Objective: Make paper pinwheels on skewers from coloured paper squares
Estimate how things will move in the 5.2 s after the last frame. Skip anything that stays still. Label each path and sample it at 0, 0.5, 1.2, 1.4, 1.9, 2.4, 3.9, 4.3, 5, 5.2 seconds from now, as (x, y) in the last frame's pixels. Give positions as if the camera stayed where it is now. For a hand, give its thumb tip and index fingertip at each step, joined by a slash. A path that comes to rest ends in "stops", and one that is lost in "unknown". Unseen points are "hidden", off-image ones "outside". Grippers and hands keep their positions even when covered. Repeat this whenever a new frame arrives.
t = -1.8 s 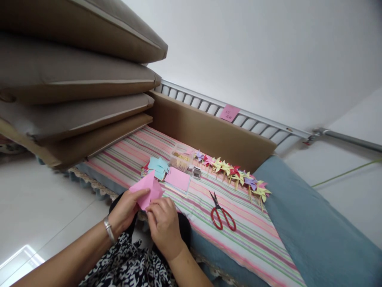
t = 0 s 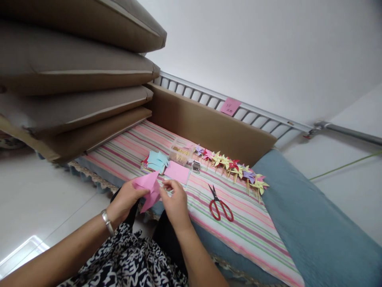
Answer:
left hand: (153, 190)/(153, 182) (155, 195)/(158, 184) (155, 194)/(156, 185) (156, 192)/(158, 187) (152, 188)/(150, 189) (152, 189)/(150, 190) (155, 193)/(154, 193) (156, 196)/(155, 195) (155, 197)/(155, 197) (155, 198)/(153, 200)
right hand: (161, 188)/(162, 184) (164, 182)/(161, 182) (156, 195)/(162, 176) (157, 191)/(165, 174) (160, 193)/(166, 179) (162, 206)/(154, 204) (159, 204)/(155, 205) (159, 199)/(155, 201) (159, 199)/(156, 200) (159, 198)/(158, 196)

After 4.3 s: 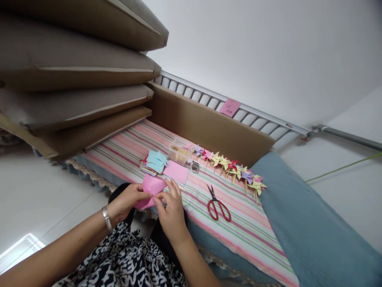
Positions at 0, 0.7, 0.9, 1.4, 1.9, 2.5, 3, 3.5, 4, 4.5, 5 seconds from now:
pink paper pinwheel: (152, 193) (152, 194) (152, 193) (157, 206) (160, 201) (155, 199) (149, 195) (149, 196) (150, 201) stops
left hand: (155, 195)/(154, 194) (154, 197)/(154, 196) (154, 197)/(152, 199) (154, 207)/(156, 207) (155, 195)/(160, 192) (156, 198)/(157, 197) (149, 194)/(150, 192) (150, 196)/(151, 194) (153, 202)/(154, 200) (153, 203)/(154, 201) (152, 203)/(152, 203)
right hand: (158, 198)/(154, 200) (158, 198)/(155, 200) (158, 198)/(157, 196) (156, 207)/(158, 182) (159, 200)/(161, 184) (156, 197)/(160, 184) (164, 213)/(161, 193) (160, 211)/(154, 210) (157, 205)/(153, 205) (156, 204)/(154, 204) (159, 203)/(159, 195)

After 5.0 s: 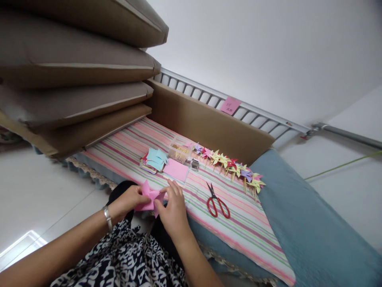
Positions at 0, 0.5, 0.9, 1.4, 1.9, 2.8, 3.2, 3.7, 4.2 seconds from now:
pink paper pinwheel: (150, 198) (154, 206) (160, 197) (155, 197) (148, 190) (151, 193) stops
left hand: (152, 200)/(153, 199) (158, 206)/(157, 207) (155, 189)/(156, 183) (158, 195)/(158, 193) (150, 188)/(150, 187) (154, 193)/(153, 192) stops
right hand: (159, 200)/(159, 192) (159, 205)/(153, 191) (162, 196)/(164, 180) (157, 195)/(161, 180) (165, 206)/(162, 191) (160, 201)/(156, 202) (160, 197)/(157, 198) (160, 196)/(158, 199) (161, 195)/(159, 194)

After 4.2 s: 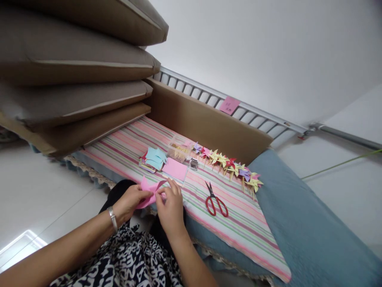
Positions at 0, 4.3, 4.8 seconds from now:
pink paper pinwheel: (150, 194) (141, 173) (141, 175)
left hand: (155, 194)/(154, 193) (143, 173)/(140, 176) unknown
right hand: (160, 194)/(159, 194) (190, 190)/(191, 191) (191, 189)/(192, 188)

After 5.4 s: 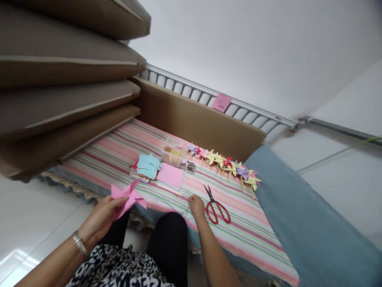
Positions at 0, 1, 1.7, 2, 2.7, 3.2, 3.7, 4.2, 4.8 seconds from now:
pink paper pinwheel: (128, 199) (137, 209) (136, 209) (136, 209) (140, 217) (144, 215) (147, 217) (148, 221) (147, 222)
left hand: (130, 198)/(126, 202) (143, 206)/(144, 201) (142, 207)/(144, 201) (142, 207)/(145, 200) (147, 213)/(148, 208) (148, 213)/(148, 207) (153, 217)/(154, 214) (154, 221)/(156, 216) (153, 222)/(155, 216)
right hand: (188, 194)/(189, 193) (144, 210)/(140, 210) (144, 210)/(141, 210) (144, 212)/(142, 212) (147, 216)/(147, 216) (149, 216)/(149, 215) (153, 218)/(154, 218) (154, 221)/(155, 220) (153, 221)/(153, 222)

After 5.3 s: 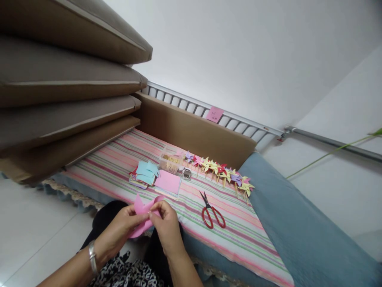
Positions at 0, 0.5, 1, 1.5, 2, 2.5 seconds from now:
pink paper pinwheel: (146, 214) (142, 208) (143, 214) (146, 218) (141, 215) (128, 190)
left hand: (151, 214)/(153, 212) (145, 207)/(147, 206) (149, 213)/(150, 210) (150, 217)/(149, 209) (146, 213)/(147, 210) (133, 191)/(133, 189)
right hand: (151, 215)/(152, 212) (153, 210)/(155, 202) (150, 216)/(150, 210) (154, 207)/(151, 212) (150, 214)/(150, 212) (167, 215)/(165, 214)

